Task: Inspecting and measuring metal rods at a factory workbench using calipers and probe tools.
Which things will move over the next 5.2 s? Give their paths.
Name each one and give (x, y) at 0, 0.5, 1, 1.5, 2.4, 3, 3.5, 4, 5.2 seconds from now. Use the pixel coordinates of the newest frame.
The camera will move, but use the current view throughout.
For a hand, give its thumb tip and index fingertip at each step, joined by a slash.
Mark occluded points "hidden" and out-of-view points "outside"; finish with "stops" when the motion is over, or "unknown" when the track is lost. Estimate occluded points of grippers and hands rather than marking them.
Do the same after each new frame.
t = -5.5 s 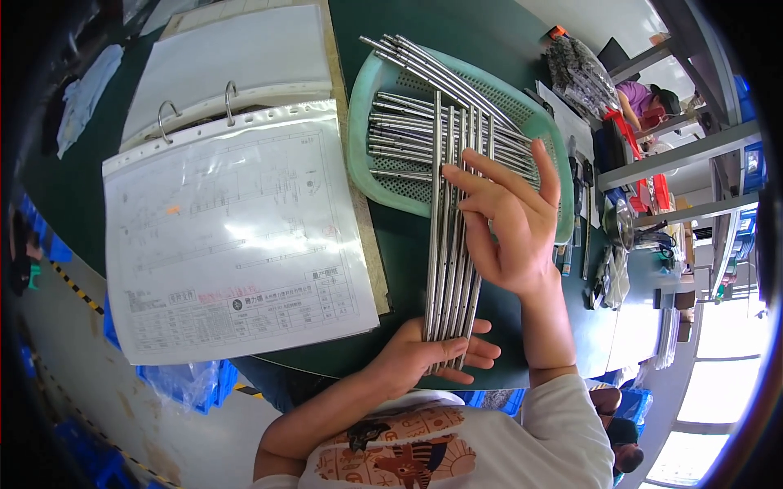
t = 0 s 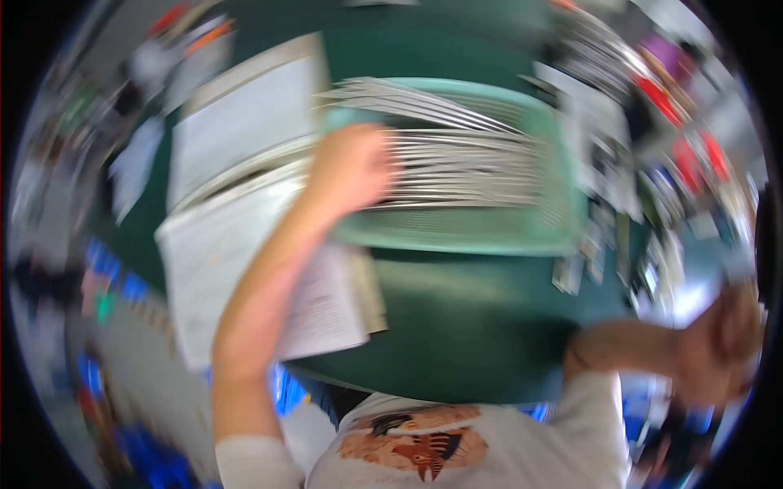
small clear plastic tube: hidden (560, 262) (560, 262) (560, 262) (560, 262) (614, 284) (513, 294) (547, 276) (475, 299)
left hand: (386, 162)/(380, 161) (330, 114)/(339, 114) (461, 324)/(437, 330) (458, 329)/(437, 337) (464, 332)/(444, 337) (486, 336)/(478, 334) (500, 312)/(506, 293) (492, 313)/(497, 303) (462, 310)/(470, 293)

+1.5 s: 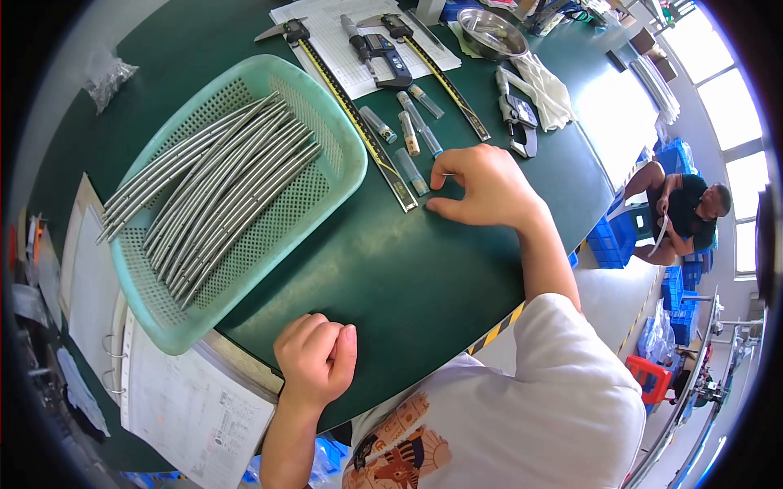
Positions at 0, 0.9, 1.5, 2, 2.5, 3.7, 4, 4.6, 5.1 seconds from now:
small clear plastic tube: (411, 171) (411, 171) (477, 152) (362, 260) (367, 226) (323, 300) (311, 309) (428, 187) (434, 173)
left hand: (347, 325)/(336, 347) (354, 324)/(341, 343) (372, 316)/(364, 320) (352, 297)/(348, 270) (354, 296)/(354, 280) (320, 320)/(317, 297) (305, 320)/(316, 295) (236, 402)/(225, 369) (285, 351)/(290, 364)
right hand: (434, 212)/(445, 184) (434, 184)/(439, 176) (453, 174)/(462, 163) (364, 276)/(349, 247) (365, 226)/(337, 224) (332, 311)/(309, 287) (321, 340)/(283, 293) (436, 200)/(418, 153) (457, 125)/(461, 123)

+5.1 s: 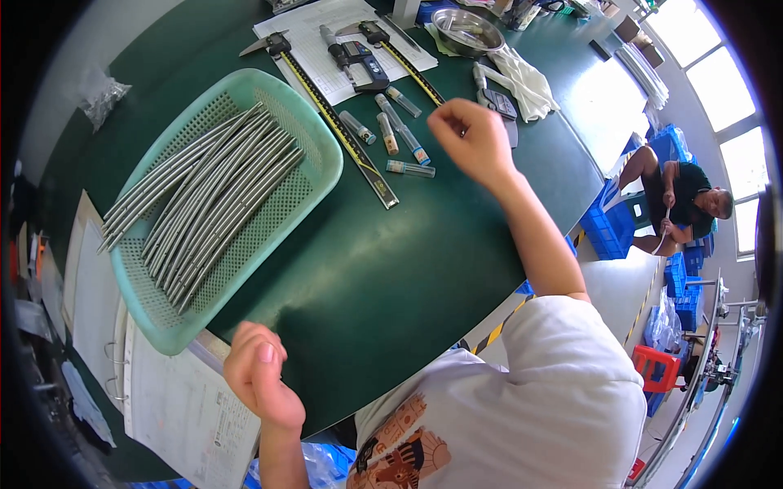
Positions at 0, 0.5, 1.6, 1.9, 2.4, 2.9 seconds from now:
small clear tube with blue cap: (414, 145) (412, 144) (349, 300) (319, 324) (305, 318) hidden
left hand: (271, 348)/(279, 362) (312, 314)/(292, 278) (353, 302)/(326, 267) (349, 309)/(335, 302) (329, 313)/(326, 312) (329, 324)/(333, 327)
right hand: (432, 123)/(437, 120) (426, 150)/(430, 145) (371, 286)/(356, 272) (335, 316)/(321, 303) (329, 285)/(342, 282) (335, 268)/(337, 268)

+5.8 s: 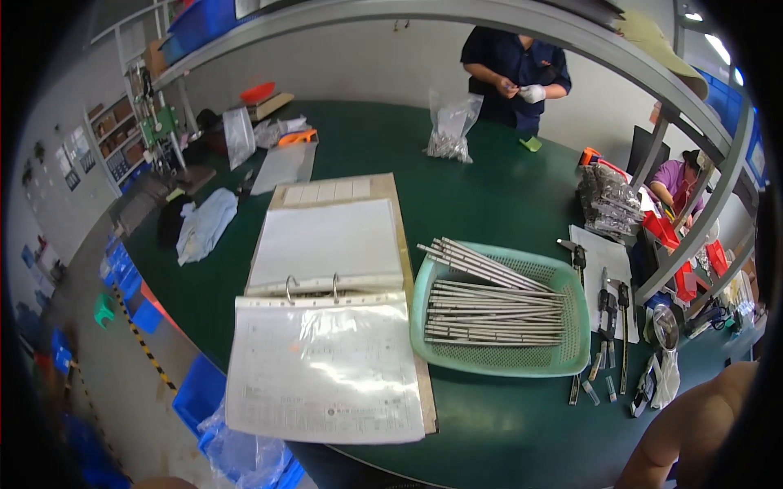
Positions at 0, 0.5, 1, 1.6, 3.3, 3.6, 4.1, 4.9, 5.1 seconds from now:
thin metal gauge pin: hidden hidden hidden hidden hidden (482, 399) (493, 410) stops

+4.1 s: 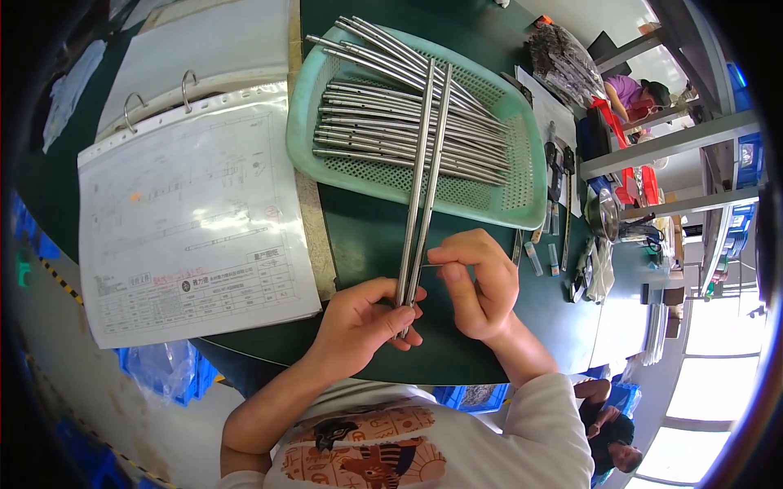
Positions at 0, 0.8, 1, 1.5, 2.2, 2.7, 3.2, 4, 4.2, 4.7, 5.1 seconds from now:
thin metal gauge pin: (436, 265) (435, 270) (435, 272) (435, 275) (436, 266) hidden hidden (424, 262) (427, 269) (421, 280) (419, 282)
left hand: (412, 311)/(420, 293) (412, 312)/(421, 301) (411, 311)/(421, 297) (406, 306)/(417, 296) (401, 298)/(414, 291) (395, 282)/(414, 296) (399, 288)/(415, 300) (390, 284)/(395, 285) (387, 284)/(401, 290) (389, 286)/(404, 289) (390, 288)/(402, 297)
right hand: (443, 263)/(439, 252) (432, 277)/(435, 271) (429, 277)/(433, 267) (432, 284)/(438, 268) (432, 275)/(443, 267) (416, 275)/(424, 264) (430, 298)/(431, 295) (428, 265)/(436, 255) (431, 272)/(439, 262) (429, 287)/(436, 276) (424, 290)/(431, 277)

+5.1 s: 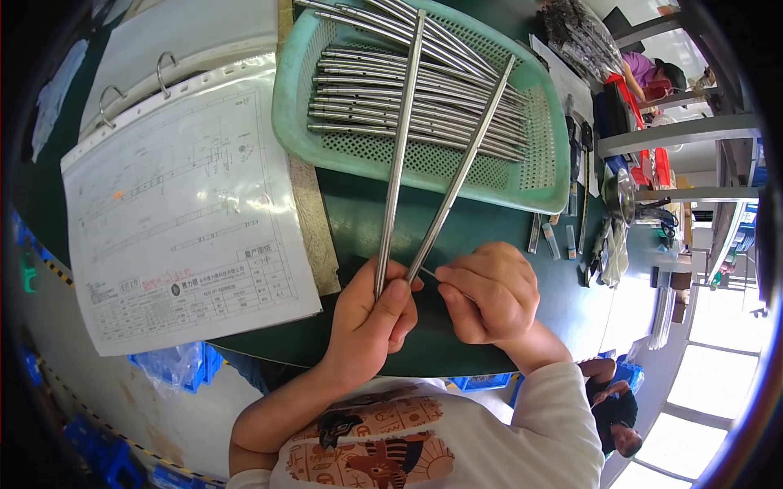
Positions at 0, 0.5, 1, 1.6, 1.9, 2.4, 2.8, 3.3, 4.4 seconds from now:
thin metal gauge pin: (433, 274) (464, 216) (461, 219) (452, 218) (449, 218) (447, 220) (453, 223) (456, 221) (445, 237)
left hand: (401, 278)/(413, 287) (398, 282)/(416, 285) (396, 286)/(414, 292) (399, 290)/(415, 294) (395, 286)/(410, 292) (396, 291)/(407, 299) (396, 286)/(407, 297) (400, 285)/(408, 297) (399, 288)/(408, 306)
right hand: (438, 281)/(446, 269) (475, 217)/(481, 210) (466, 224)/(475, 215) (459, 229)/(467, 217) (451, 218)/(465, 209) (450, 213)/(460, 213) (455, 211)/(462, 209) (460, 214)/(465, 213) (445, 225)/(458, 227)

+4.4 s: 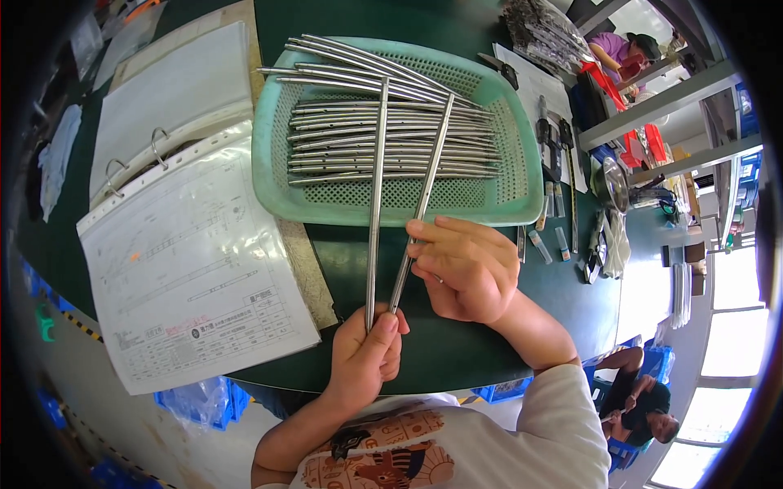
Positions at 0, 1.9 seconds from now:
thin metal gauge pin: (417, 265) (444, 189)
right hand: (418, 254)/(427, 254) (448, 190)/(456, 184)

